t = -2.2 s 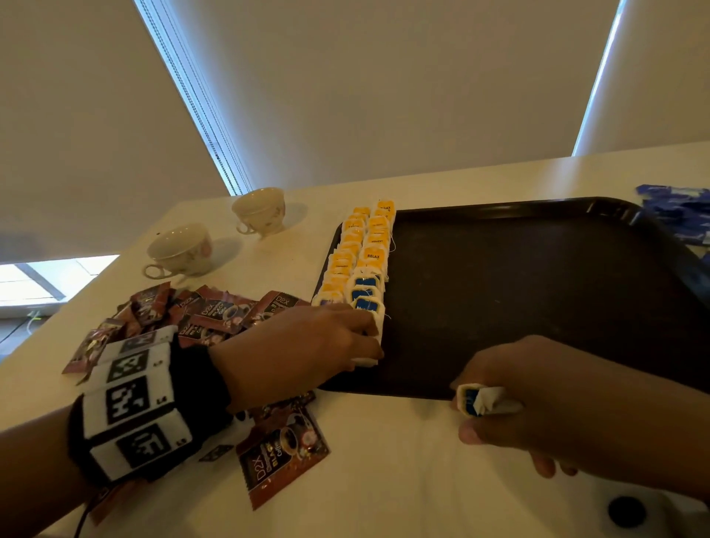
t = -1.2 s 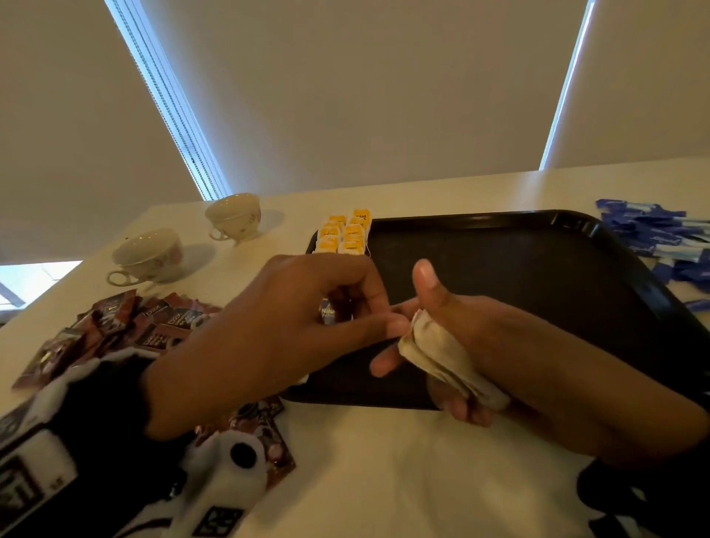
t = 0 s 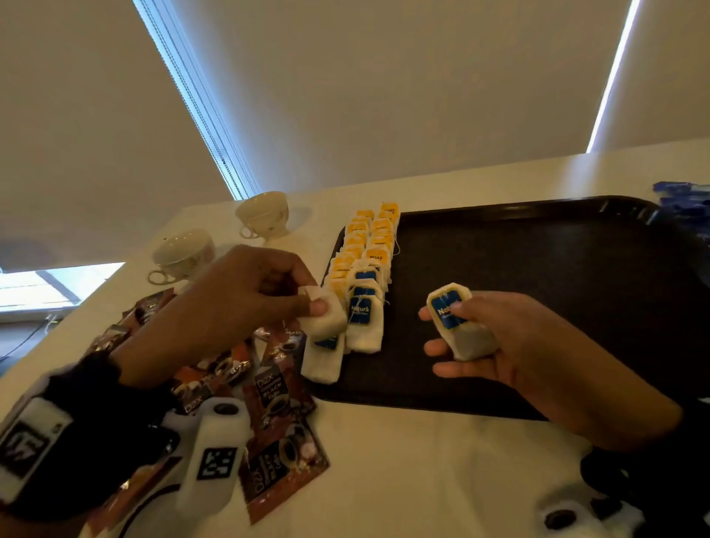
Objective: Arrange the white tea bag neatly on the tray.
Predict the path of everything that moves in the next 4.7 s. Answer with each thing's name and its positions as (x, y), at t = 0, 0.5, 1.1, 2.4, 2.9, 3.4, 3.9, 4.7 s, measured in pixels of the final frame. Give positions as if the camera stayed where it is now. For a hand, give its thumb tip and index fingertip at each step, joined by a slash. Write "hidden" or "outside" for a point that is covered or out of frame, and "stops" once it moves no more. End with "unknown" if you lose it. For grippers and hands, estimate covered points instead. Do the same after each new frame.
white tea bag with blue tag: (461, 323) (473, 315) (448, 337) (357, 351) stops
white tea bag: (323, 313) (354, 353) (371, 343) hidden hidden hidden hidden hidden
left hand: (327, 306)/(322, 306) (362, 342)/(355, 340) (431, 305)/(419, 293) (407, 337)/(381, 259) (407, 354)/(385, 271) (342, 305)/(336, 247) (315, 271)/(308, 223) (213, 121)/(213, 106)
right hand: (446, 307)/(429, 309) (454, 307)/(440, 298) (445, 330)/(443, 319) (460, 299)/(448, 291) (465, 298)/(453, 288) (405, 276)/(429, 259) (382, 227)/(393, 229) (379, 168)/(389, 203)

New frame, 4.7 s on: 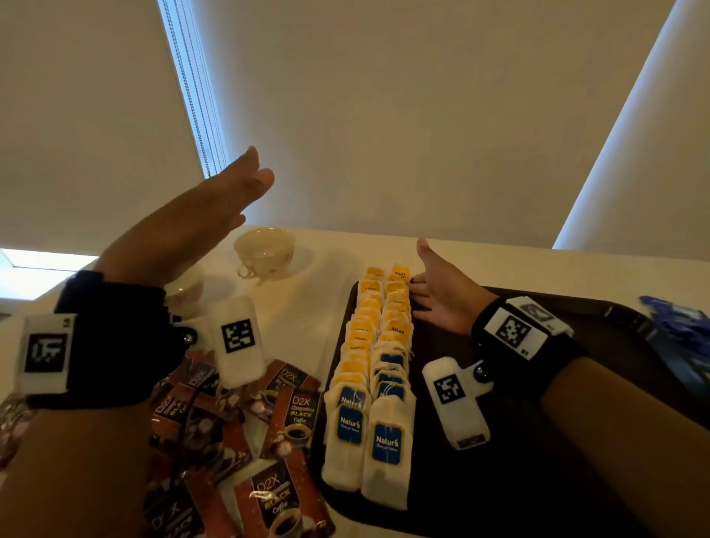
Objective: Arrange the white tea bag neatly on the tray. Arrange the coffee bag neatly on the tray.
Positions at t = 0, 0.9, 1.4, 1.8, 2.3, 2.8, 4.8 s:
pile of red coffee bags: (200, 427) (200, 427) (200, 427) (200, 427) (200, 427) (200, 427) (162, 448)
left hand: (280, 166)/(263, 140) (274, 163)/(269, 144) (309, 179)/(295, 162) (352, 208)/(336, 183) (329, 224)/(333, 194) (305, 314)/(305, 288) outside/(30, 521)
right hand: (417, 238)/(410, 269) (391, 271)/(388, 269) (397, 291)/(408, 303) (404, 347)/(400, 351) (643, 360)/(654, 318) (673, 362)/(643, 359) (574, 417)/(547, 396)

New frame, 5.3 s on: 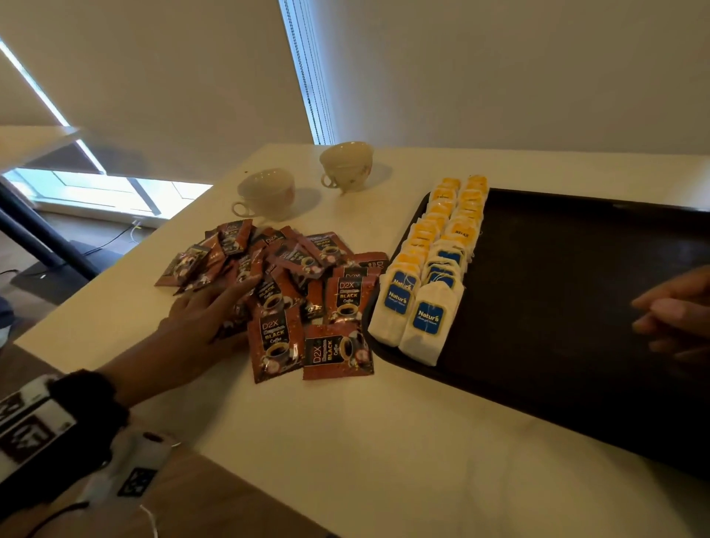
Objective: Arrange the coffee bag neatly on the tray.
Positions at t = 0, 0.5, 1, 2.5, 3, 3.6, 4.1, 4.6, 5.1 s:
pile of red coffee bags: (277, 294) (283, 287) (303, 269) (271, 237) stops
red coffee bag: hidden hidden hidden hidden hidden hidden (495, 96) (516, 114) (527, 127)
red coffee bag: hidden hidden hidden (572, 73) (626, 56) (528, 117) (647, 31) (609, 77) (588, 81)
red coffee bag: hidden hidden hidden hidden (574, 126) (529, 206) (603, 132) (565, 166) (549, 179)
left hand: (255, 338)/(255, 277) (302, 291)/(285, 246) (319, 275)/(282, 230) (571, 116)/(555, 61) (588, 121)/(542, 92) (545, 19)/(529, 111) (543, 33)/(495, 63) (546, 123)/(545, 71) (561, 110)/(541, 100)
right hand: (672, 311)/(629, 308) (657, 308)/(632, 306) (692, 319)/(637, 311) (567, 84)/(535, 97) (630, 59)/(598, 75) (540, 140)/(510, 157) (635, 60)/(608, 89) (595, 97)/(573, 127) (557, 134)/(552, 129)

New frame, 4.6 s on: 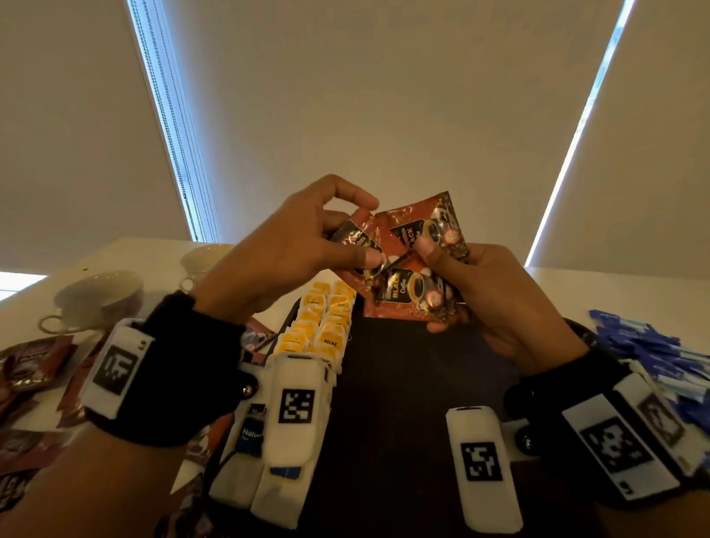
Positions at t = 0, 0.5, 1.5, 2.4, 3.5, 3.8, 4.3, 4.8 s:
red coffee bag: (361, 244) (369, 258) (424, 239) (379, 304) (370, 295) stops
red coffee bag: (424, 223) (407, 228) (553, 191) (522, 194) (430, 205) (427, 205) (426, 260) (422, 250)
red coffee bag: (405, 291) (392, 305) (517, 253) (492, 255) (402, 256) (389, 240) (381, 252) (356, 227)
red coffee bag: hidden hidden hidden hidden hidden hidden (380, 205) (349, 184)
left hand: (383, 256)/(378, 212) (393, 245)/(377, 235) (389, 222)/(390, 227) (371, 286)/(370, 281) (402, 252)/(405, 228) (386, 238)/(391, 231) (392, 247)/(386, 225) (360, 223)/(356, 201)
right hand: (416, 238)/(406, 257) (392, 266)/(388, 260) (506, 214)/(506, 221) (491, 214)/(486, 216) (432, 221)/(414, 221) (442, 223)/(428, 241) (428, 245)/(431, 245) (444, 239)/(442, 245)

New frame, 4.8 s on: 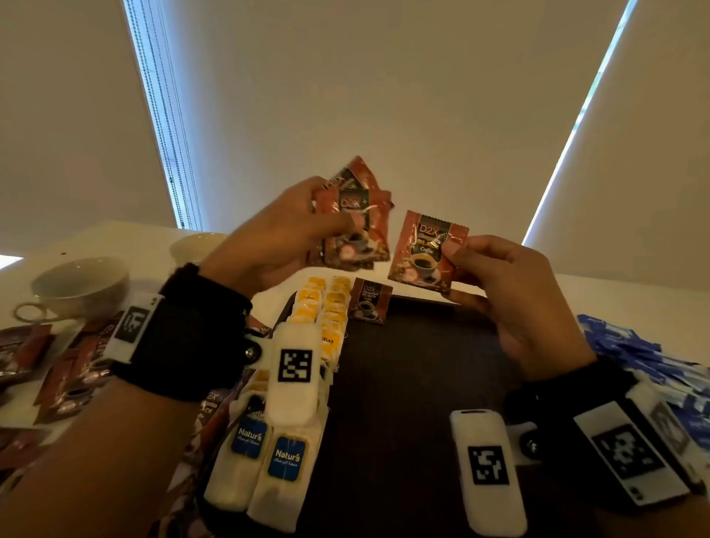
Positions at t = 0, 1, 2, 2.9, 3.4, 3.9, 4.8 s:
red coffee bag: (428, 252) (366, 308) (366, 296) stops
red coffee bag: (361, 225) (315, 189) (355, 227) (365, 321) (365, 317) (361, 311) (361, 311)
red coffee bag: hidden hidden (303, 210) (295, 198) (306, 209) (334, 230) (378, 244)
red coffee bag: (353, 180) (313, 136) (346, 176) (324, 153) (336, 161) (354, 182) (356, 193)
left hand: (364, 220)/(359, 198) (334, 181)/(321, 157) (358, 215)/(351, 195) (329, 195)/(320, 170) (338, 202)/(329, 178) (355, 222)/(347, 200) (366, 226)/(354, 211)
right hand: (447, 241)/(445, 247) (385, 306)/(388, 306) (373, 234)/(382, 236) (388, 329)/(390, 322) (392, 321)/(391, 319) (393, 245)/(391, 256) (399, 251)/(400, 248)

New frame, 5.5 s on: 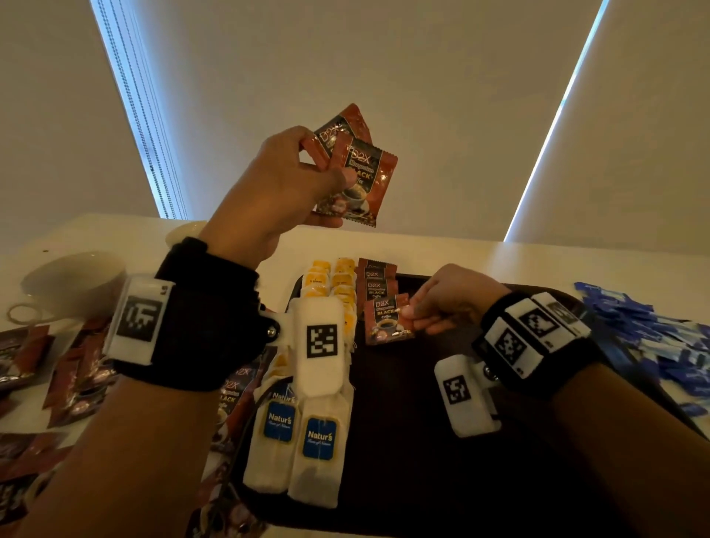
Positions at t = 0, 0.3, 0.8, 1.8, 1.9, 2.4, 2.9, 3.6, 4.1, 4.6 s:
red coffee bag: (388, 319) (381, 314) (378, 302) stops
red coffee bag: (361, 181) (362, 182) (371, 193) (399, 279) (393, 297) (382, 324) (377, 326) (377, 320) stops
red coffee bag: (341, 133) (344, 132) (353, 145) (353, 172) (356, 172) (359, 165) (360, 167) (380, 212) (386, 248) (395, 337)
left hand: (356, 166)/(336, 154) (358, 166)/(336, 154) (367, 179)/(344, 164) (352, 165)/(348, 168) (353, 164)/(352, 167) (353, 159)/(347, 157) (357, 158)/(350, 160) (374, 209)/(372, 211) (376, 245)/(379, 227) (368, 199)/(363, 179)
right hand: (405, 314)/(407, 313) (395, 313)/(399, 311) (390, 264)/(402, 269) (413, 285)/(417, 283) (410, 300)/(414, 300) (407, 324)/(409, 325) (391, 335)/(388, 341) (411, 222)/(401, 209) (408, 244)/(408, 246) (414, 328)/(413, 330)

